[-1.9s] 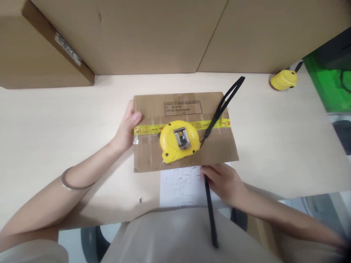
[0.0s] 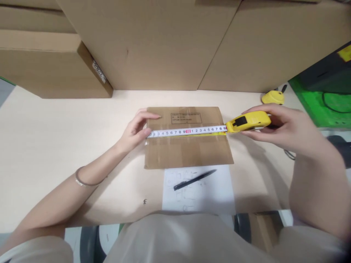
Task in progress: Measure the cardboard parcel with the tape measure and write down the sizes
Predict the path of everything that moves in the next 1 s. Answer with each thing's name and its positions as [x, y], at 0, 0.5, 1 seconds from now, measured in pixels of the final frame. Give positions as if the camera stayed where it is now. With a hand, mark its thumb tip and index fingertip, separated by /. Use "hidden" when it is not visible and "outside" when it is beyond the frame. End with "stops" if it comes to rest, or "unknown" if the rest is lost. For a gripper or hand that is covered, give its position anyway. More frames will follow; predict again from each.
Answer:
yellow tape measure with black strap: [250, 121] [257, 122] [185, 135]
left hand: [149, 131]/[156, 118] [150, 131]/[158, 118] [144, 121]/[154, 107]
right hand: [244, 133]/[244, 117] [244, 135]/[242, 117] [189, 141]/[172, 134]

